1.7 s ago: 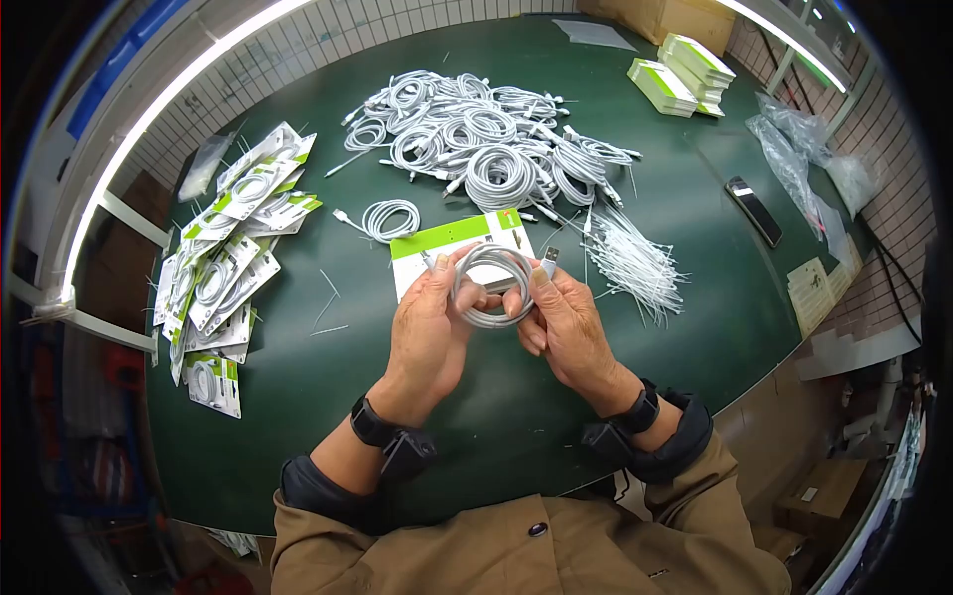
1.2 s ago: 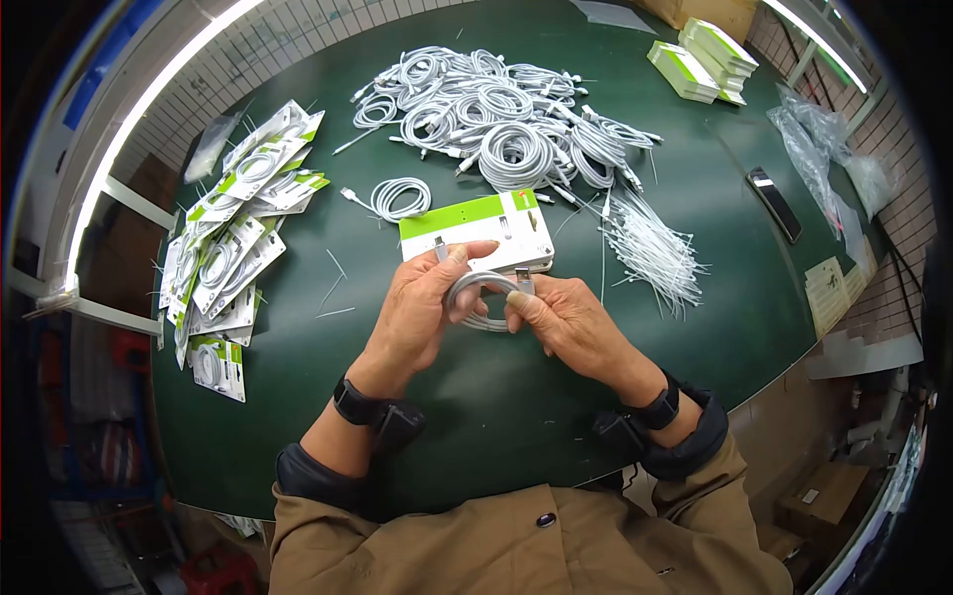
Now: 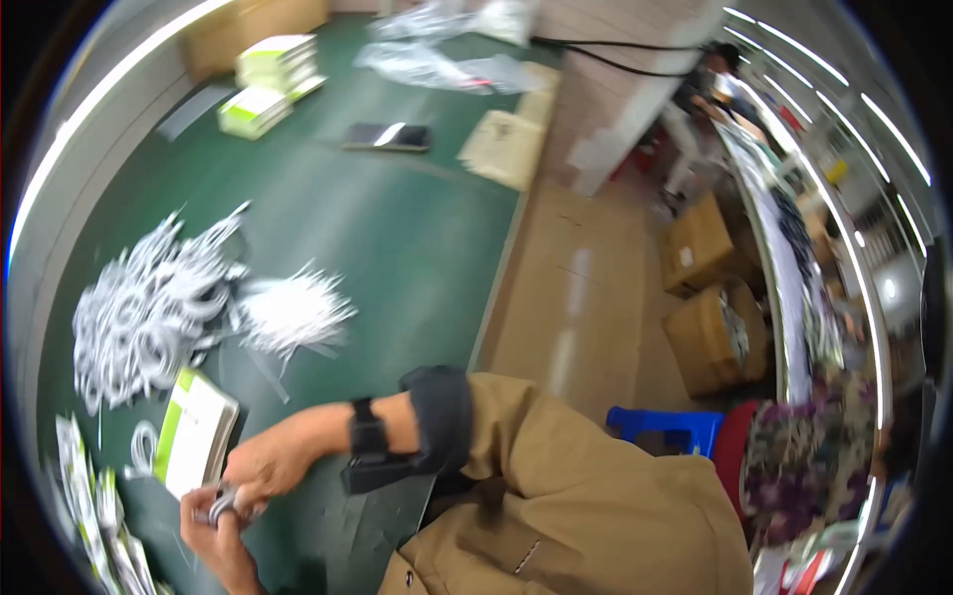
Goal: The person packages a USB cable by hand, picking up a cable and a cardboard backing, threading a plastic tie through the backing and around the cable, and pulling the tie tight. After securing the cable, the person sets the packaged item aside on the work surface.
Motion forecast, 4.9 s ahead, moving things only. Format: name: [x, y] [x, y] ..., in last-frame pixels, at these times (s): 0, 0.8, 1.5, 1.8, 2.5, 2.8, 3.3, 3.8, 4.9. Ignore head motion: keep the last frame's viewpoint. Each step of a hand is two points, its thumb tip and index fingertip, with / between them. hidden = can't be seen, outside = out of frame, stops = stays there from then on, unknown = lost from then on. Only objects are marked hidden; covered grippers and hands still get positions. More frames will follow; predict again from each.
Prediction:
coiled white USB cable: [223, 507] [235, 508] [238, 506] [234, 506] [179, 457] [179, 455] [172, 458] [182, 465] [191, 490]
left hand: [220, 498]/[216, 491] [225, 505]/[223, 489] [234, 501]/[211, 491] [224, 501]/[203, 486] [247, 480]/[197, 447] [229, 486]/[194, 456] [214, 486]/[193, 471] [217, 494]/[207, 482] [217, 517]/[209, 509]
right hand: [248, 513]/[264, 507] [235, 499]/[263, 505] [241, 505]/[266, 505] [236, 503]/[259, 501] [189, 434]/[200, 458] [191, 440]/[186, 420] [194, 440]/[186, 414] [198, 450]/[190, 424] [233, 495]/[194, 481]

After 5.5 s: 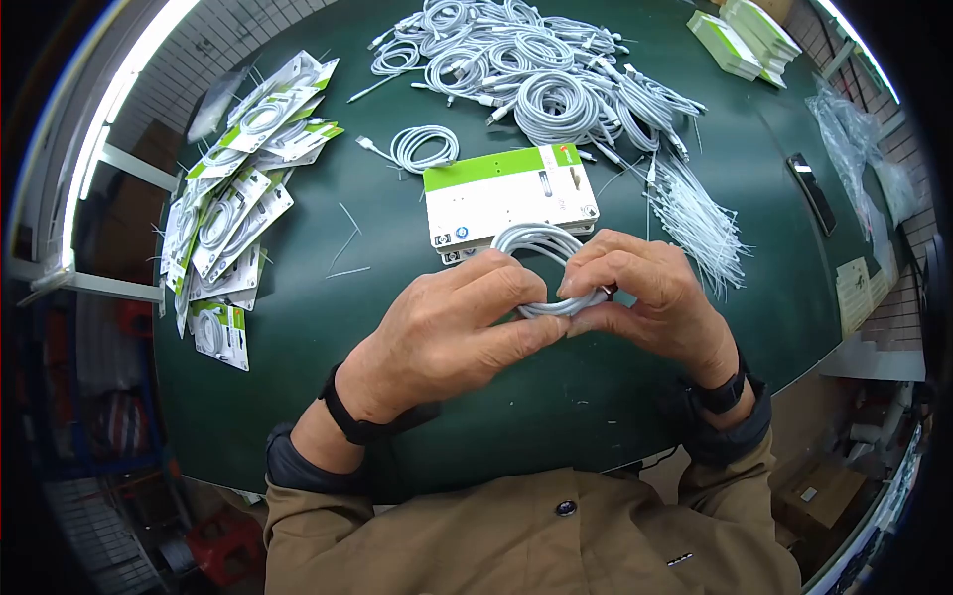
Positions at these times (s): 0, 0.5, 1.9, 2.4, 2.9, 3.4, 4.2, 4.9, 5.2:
coiled white USB cable: [542, 269] [559, 247] [616, 188] [629, 181] [601, 210] [563, 234] [530, 269] [528, 242] [523, 248]
green and white cardboard backing: [509, 195] [509, 195] [515, 192] [511, 173] [540, 298] [519, 303] [513, 297] [506, 262] [499, 265]
left hand: [530, 332]/[557, 322] [535, 318]/[546, 307] [514, 254]/[504, 151] [501, 201]/[508, 169] [510, 309]/[514, 299] [536, 350]/[525, 333] [498, 330]/[523, 314] [514, 279]/[536, 267] [519, 261]/[521, 251]
right hand: [570, 330]/[573, 291] [577, 309]/[585, 282] [611, 242]/[627, 222] [625, 233]/[647, 213] [604, 267]/[632, 248] [561, 282]/[578, 262] [551, 334]/[551, 320] [541, 311]/[540, 286] [527, 316]/[529, 288]

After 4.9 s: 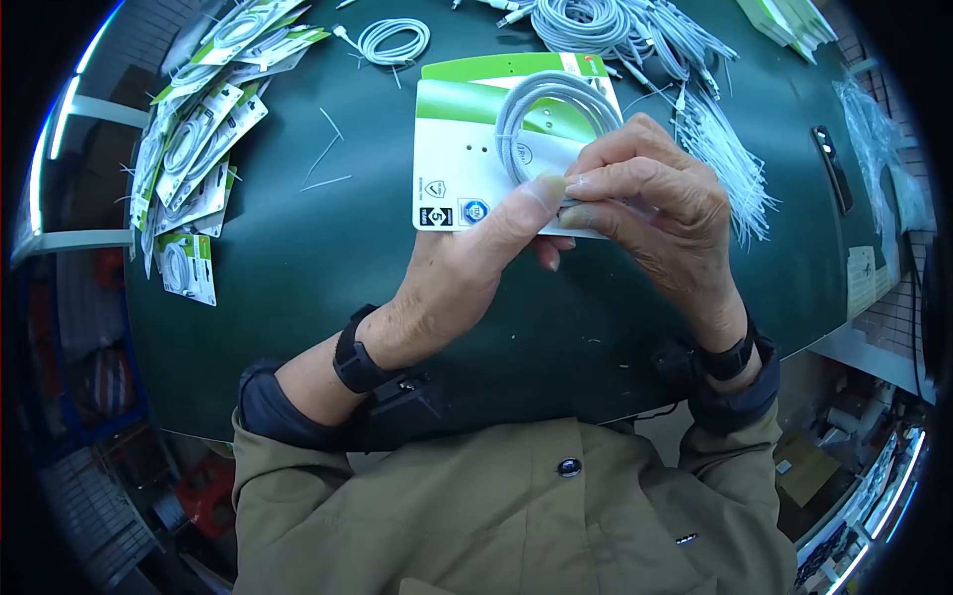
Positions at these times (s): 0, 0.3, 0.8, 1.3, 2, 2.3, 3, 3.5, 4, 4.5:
coiled white USB cable: [558, 140] [550, 148] [543, 155] [549, 152] [546, 151] [552, 146] [489, 102] [491, 101] stops
green and white cardboard backing: [529, 161] [517, 165] [514, 176] [527, 159] [524, 147] [532, 148] [495, 113] [498, 113] stops
white plastic zip tie: hidden hidden hidden hidden hidden hidden [666, 182] [634, 171] [633, 158] [682, 177]
left hand: [541, 181]/[563, 174] [547, 160]/[544, 153] [531, 170]/[526, 151] [538, 173]/[536, 161] [530, 152]/[530, 144] [531, 153]/[528, 139] [471, 106]/[456, 87] [474, 105]/[458, 83] [475, 108]/[460, 89] [476, 110]/[454, 91]
right hand: [566, 227]/[571, 194] [548, 232]/[556, 197] [554, 233]/[546, 195] [556, 228]/[554, 197] [554, 226]/[555, 196] [557, 223]/[560, 194] [665, 163]/[684, 159] [652, 181]/[661, 178] [636, 169]/[651, 164] [670, 151]/[680, 156]

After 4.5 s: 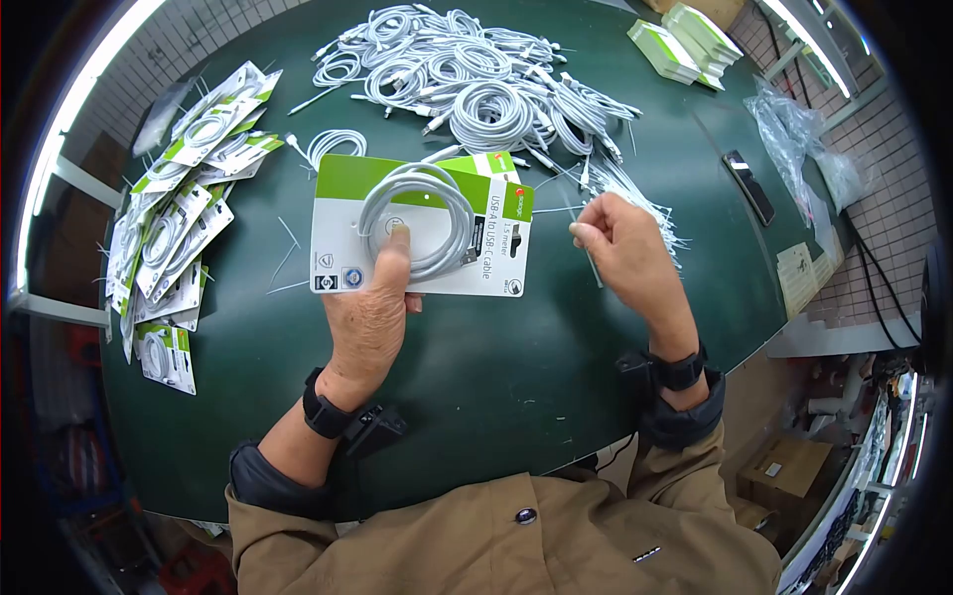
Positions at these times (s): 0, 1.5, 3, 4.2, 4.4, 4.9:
coiled white USB cable: [417, 222] [551, 384] [614, 405] [480, 257] [462, 200] [479, 187]
green and white cardboard backing: [423, 226] [515, 371] [536, 436] [453, 235] [451, 198] [468, 183]
white plastic zip tie: [585, 247] [564, 198] [556, 342] [454, 331] [456, 289] [470, 266]
left hand: [401, 228]/[385, 210] [491, 378]/[511, 347] [504, 432]/[539, 411] [466, 291]/[453, 261] [447, 209]/[442, 206] [466, 204]/[455, 190]
right hand: [571, 227]/[581, 229] [566, 214]/[566, 221] [518, 373]/[525, 346] [645, 206]/[649, 190] [519, 273]/[525, 256] [497, 271]/[480, 257]

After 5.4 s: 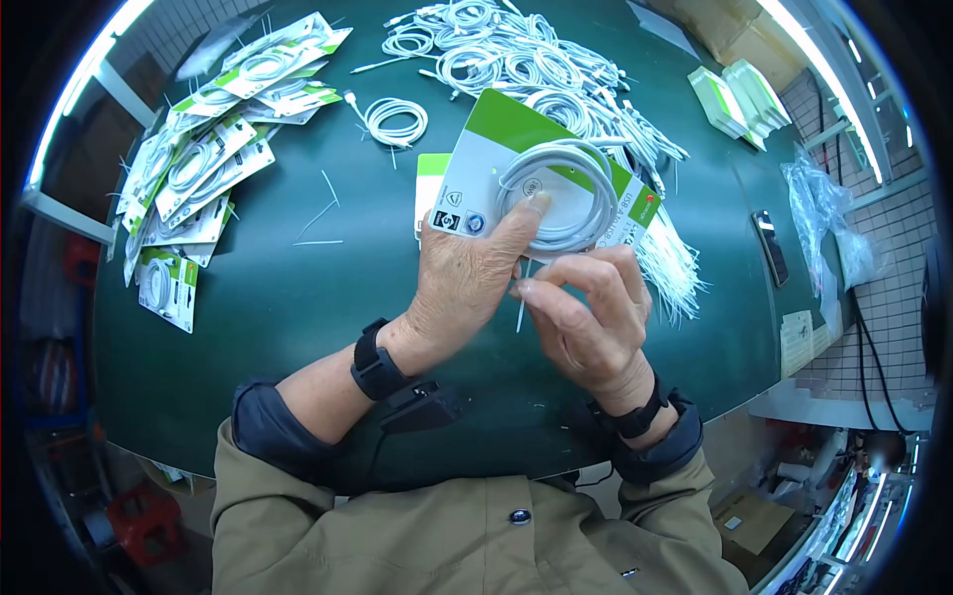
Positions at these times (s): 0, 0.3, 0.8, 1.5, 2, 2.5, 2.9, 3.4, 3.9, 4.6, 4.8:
coiled white USB cable: [558, 198] [557, 194] [561, 203] [580, 200] [576, 198] [575, 198] [583, 222] stops
green and white cardboard backing: [542, 181] [542, 184] [548, 189] [567, 192] [561, 190] [563, 190] [570, 206] [562, 207] [561, 201] stops
white plastic zip tie: [523, 295] [549, 292] [550, 293] [559, 311] [551, 319] [554, 322] [598, 247] [576, 241] [565, 283] stops
left hand: [545, 208]/[534, 194] [541, 212]/[531, 187] [536, 210]/[532, 183] [558, 208]/[551, 185] [554, 210]/[542, 178] [555, 204]/[549, 183] [566, 234]/[559, 215] stops
right hand: [537, 288]/[532, 283] [542, 260]/[550, 257] [543, 264]/[550, 259] [552, 285]/[562, 278] [545, 309]/[554, 298] [544, 307]/[557, 302] [579, 252]/[605, 255] [582, 255]/[582, 226] [570, 286]/[572, 276] [578, 277]/[579, 267] [576, 274]/[579, 264]

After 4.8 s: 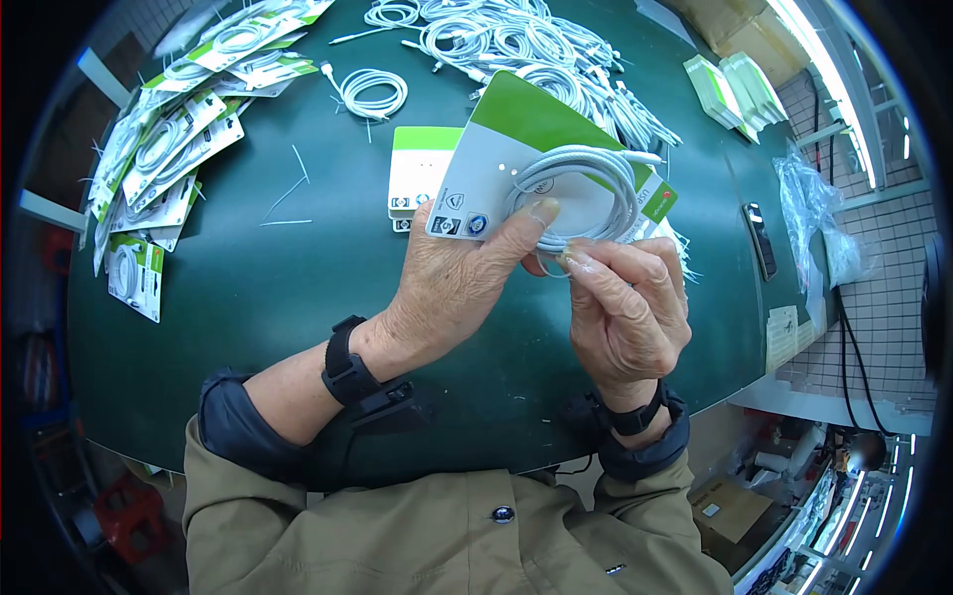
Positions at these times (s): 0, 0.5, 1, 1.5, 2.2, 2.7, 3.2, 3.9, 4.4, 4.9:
coiled white USB cable: [573, 198] [574, 204] [571, 205] [594, 230] [612, 299] [606, 291] [585, 303] [550, 365] [534, 266] [512, 240]
green and white cardboard backing: [548, 176] [551, 183] [556, 195] [586, 202] [607, 272] [599, 263] [575, 272] [508, 316] [532, 241] [519, 234]
white plastic zip tie: [557, 272] [552, 257] [546, 257] [554, 281] [559, 327] hidden hidden [566, 300] hidden hidden
left hand: [554, 214]/[551, 195] [548, 223]/[551, 207] [543, 242]/[563, 216] [564, 235]/[568, 206] [584, 299]/[598, 277] [585, 284]/[587, 257] [564, 299]/[567, 260] [516, 297]/[509, 284] [519, 267]/[520, 237] [458, 241]/[413, 157]
right hand: [566, 262]/[572, 252] [566, 255]/[567, 242] [559, 263]/[563, 249] [666, 205]/[664, 187] [618, 301]/[592, 255] [609, 244]/[588, 233] [576, 234]/[569, 240] [581, 273]/[578, 269] [689, 209]/[639, 202] [593, 236]/[596, 213]

